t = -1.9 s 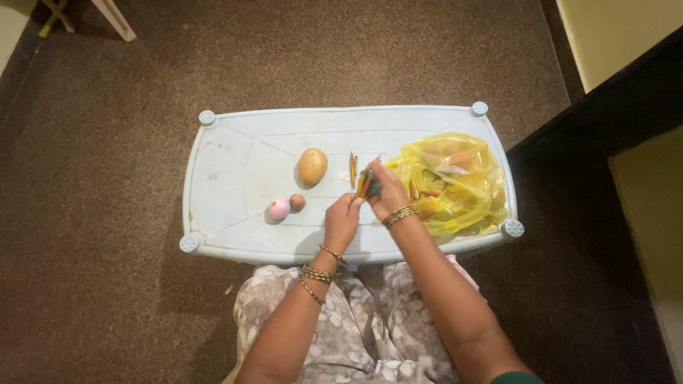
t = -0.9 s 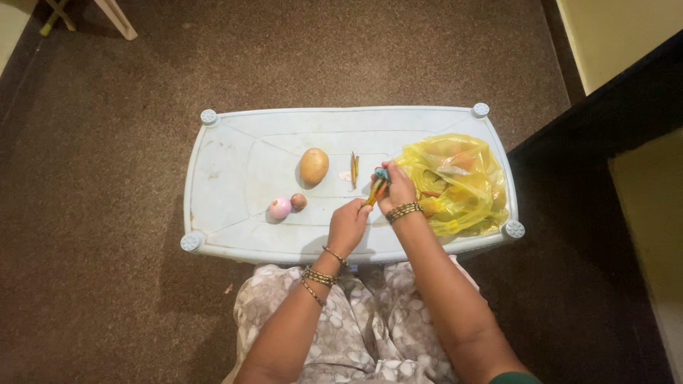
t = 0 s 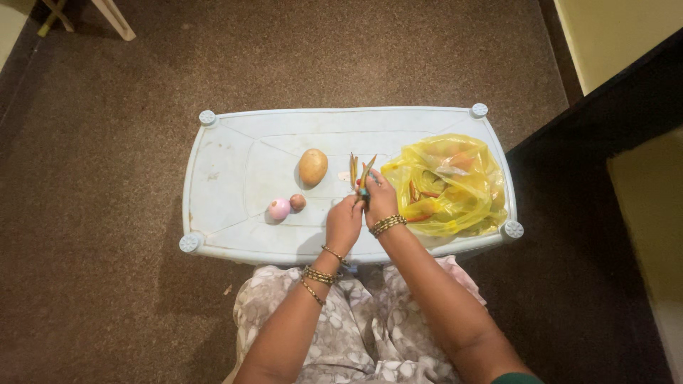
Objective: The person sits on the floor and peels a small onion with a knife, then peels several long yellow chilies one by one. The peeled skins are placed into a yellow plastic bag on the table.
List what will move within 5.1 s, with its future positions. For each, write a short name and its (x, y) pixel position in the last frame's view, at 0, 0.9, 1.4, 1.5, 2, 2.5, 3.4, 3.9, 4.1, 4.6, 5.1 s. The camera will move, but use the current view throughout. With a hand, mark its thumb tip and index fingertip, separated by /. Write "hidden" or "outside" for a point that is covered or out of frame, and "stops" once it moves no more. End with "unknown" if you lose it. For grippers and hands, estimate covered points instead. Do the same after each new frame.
small teal patterned cloth: (365, 190) (367, 185) (372, 181) (375, 179) (365, 187) (362, 187) (360, 188) (364, 188) (375, 180) (366, 182) (367, 183)
left hand: (360, 201)/(362, 202) (357, 199)/(359, 207) (365, 201)/(363, 213) (365, 204)/(370, 213) (357, 197)/(361, 207) (363, 199)/(366, 206) (349, 196)/(353, 190) (361, 198)/(362, 198) (364, 199)/(364, 200) (358, 195)/(364, 198) (362, 197)/(364, 209)
right hand: (367, 178)/(365, 168) (350, 185)/(350, 176) (369, 172)/(367, 169) (373, 169)/(371, 167) (353, 182)/(351, 181) (364, 172)/(361, 172) (353, 183)/(349, 177) (368, 175)/(362, 173) (372, 172)/(365, 169) (354, 176)/(351, 175) (360, 176)/(358, 174)

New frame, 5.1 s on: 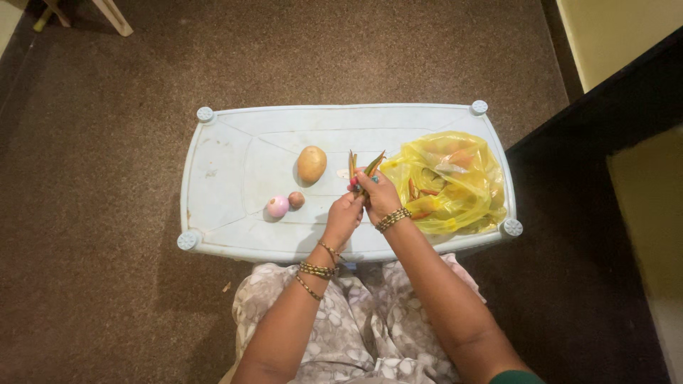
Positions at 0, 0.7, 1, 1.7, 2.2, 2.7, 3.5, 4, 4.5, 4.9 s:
bunch of green and orange chilies: (369, 171) (369, 184) (360, 165) (372, 178) (366, 175) (372, 171) (353, 166) (354, 164) (367, 172) (373, 184)
small teal patterned cloth: (367, 181) (377, 174) (360, 182) (372, 177) (371, 183) (362, 185) (362, 182) (359, 185) (373, 175) (383, 175)
left hand: (362, 195)/(363, 207) (366, 200)/(368, 204) (352, 192)/(358, 201) (362, 198)/(366, 201) (360, 196)/(362, 199) (360, 195)/(363, 204) (350, 191)/(355, 194) (351, 195)/(353, 193) (364, 198)/(362, 202) (368, 202)/(367, 203)
right hand: (360, 174)/(358, 172) (379, 160)/(374, 161) (350, 182)/(346, 177) (374, 164)/(370, 164) (369, 167)/(365, 167) (362, 172)/(360, 173) (370, 171)/(360, 167) (354, 182)/(350, 170) (371, 171)/(367, 165) (392, 159)/(384, 159)

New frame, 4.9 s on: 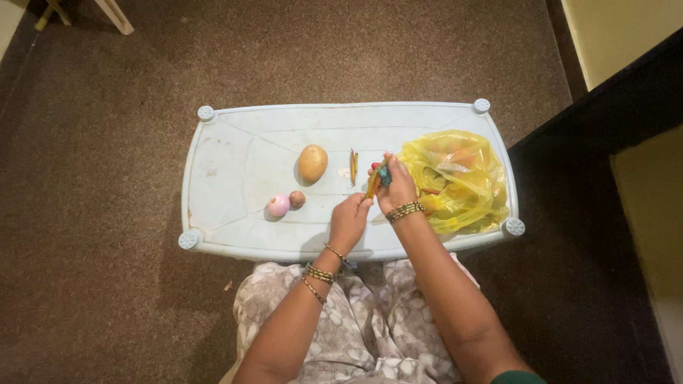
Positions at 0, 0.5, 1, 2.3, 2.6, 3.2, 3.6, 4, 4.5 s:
bunch of green and orange chilies: (374, 182) (366, 167) (373, 170) (377, 172) (373, 186) (357, 165) (365, 168) (367, 177) (351, 162)
small teal patterned cloth: (384, 174) (361, 183) (369, 179) (369, 180) (381, 176) (361, 183) (365, 185) (379, 176) (347, 179)
left hand: (369, 201)/(368, 201) (360, 194)/(364, 202) (364, 195)/(367, 205) (364, 195)/(365, 203) (368, 201)/(373, 207) (353, 194)/(357, 203) (361, 196)/(360, 203) (363, 198)/(366, 201) (347, 190)/(351, 193)
right hand: (393, 158)/(385, 157) (354, 178)/(351, 173) (366, 169)/(364, 166) (369, 164)/(369, 168) (384, 157)/(385, 160) (350, 183)/(350, 173) (358, 176)/(355, 169) (390, 155)/(378, 157) (350, 189)/(362, 165)

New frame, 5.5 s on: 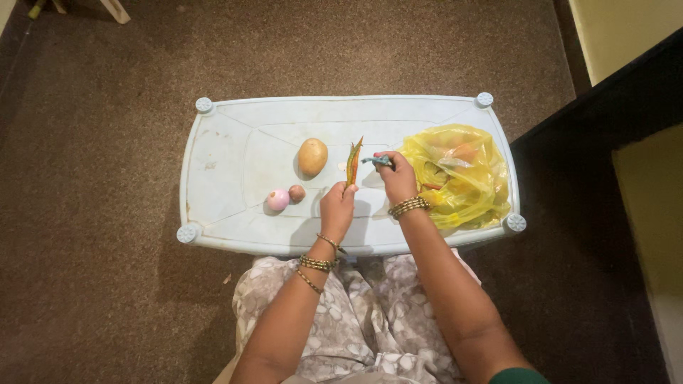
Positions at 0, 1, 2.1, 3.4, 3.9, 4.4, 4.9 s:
bunch of green and orange chilies: (353, 161) (358, 155) (378, 180) (364, 164) (378, 180) (362, 163) (376, 180)
small teal patterned cloth: (379, 161) (359, 166) (384, 165) (368, 172) (385, 166) (364, 172) (380, 164)
left hand: (354, 188)/(355, 191) (355, 185)/(355, 185) (373, 199)/(369, 201) (361, 193)/(358, 197) (373, 200)/(368, 202) (357, 192)/(354, 194) (371, 201)/(367, 204)
right hand: (377, 162)/(377, 156) (355, 173)/(365, 169) (385, 156)/(380, 158) (361, 173)/(359, 176) (386, 158)/(380, 159) (361, 175)/(357, 176) (377, 160)/(373, 161)

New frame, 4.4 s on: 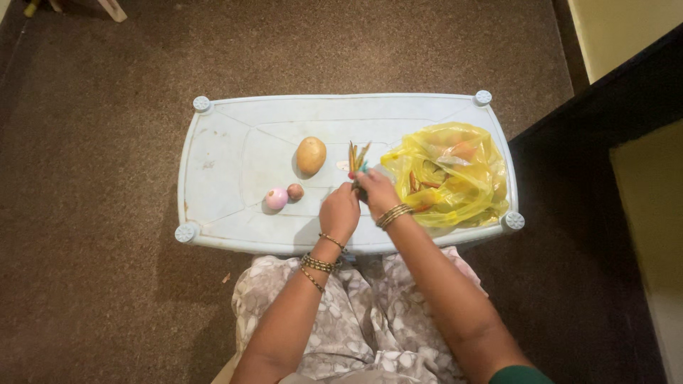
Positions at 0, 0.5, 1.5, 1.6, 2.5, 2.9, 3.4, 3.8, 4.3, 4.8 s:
bunch of green and orange chilies: (361, 161) (374, 179) (361, 164) stops
small teal patterned cloth: (363, 171) (379, 163) hidden hidden (463, 165) (408, 175) (376, 186) (391, 186) (357, 202) (377, 186)
bunch of orange-red chilies: (415, 181) (415, 181) hidden hidden (443, 162) (393, 166) (338, 176) (385, 186) (352, 202) (369, 181)
left hand: (355, 190)/(352, 192) (369, 199)/(365, 202) (361, 187)/(353, 175) (364, 190)/(357, 177) (367, 209)/(364, 200) (359, 185)/(379, 186) (337, 176)/(345, 179) (362, 189)/(369, 185) (338, 181)/(352, 177) (364, 198)/(370, 197)
right hand: (360, 174)/(356, 175) (376, 159)/(372, 159) (414, 180)/(425, 179) (413, 178)/(421, 179) (450, 159)/(456, 155) (396, 173)/(399, 164) (373, 187)/(367, 179) (388, 173)/(384, 179) (349, 208)/(347, 196) (365, 189)/(363, 181)

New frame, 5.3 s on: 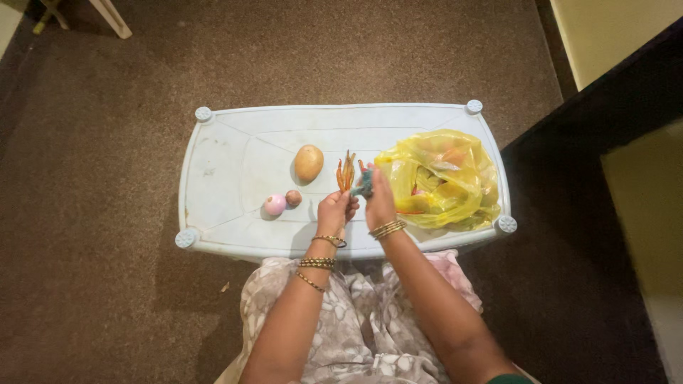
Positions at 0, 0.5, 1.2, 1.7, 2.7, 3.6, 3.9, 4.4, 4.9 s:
small teal patterned cloth: (365, 185) (351, 186) (382, 173) (359, 184) (358, 182) (385, 176) (348, 185) (354, 181) (379, 171)
bunch of orange-red chilies: (345, 176) (350, 173) (349, 176) (348, 173) (352, 176) (361, 183) (347, 173) (350, 174) (366, 189)
left hand: (346, 194)/(352, 195) (348, 196)/(349, 195) (352, 192)/(356, 196) (351, 193)/(355, 195) (354, 195)/(358, 198) (359, 199)/(365, 202) (348, 195)/(352, 195) (352, 194)/(351, 201) (363, 201)/(363, 204)
right hand: (376, 171)/(368, 165) (345, 191)/(363, 167) (384, 169)/(382, 170) (350, 186)/(351, 175) (348, 187)/(347, 180) (399, 166)/(392, 164) (353, 190)/(356, 173) (356, 185)/(355, 177) (384, 170)/(380, 167)

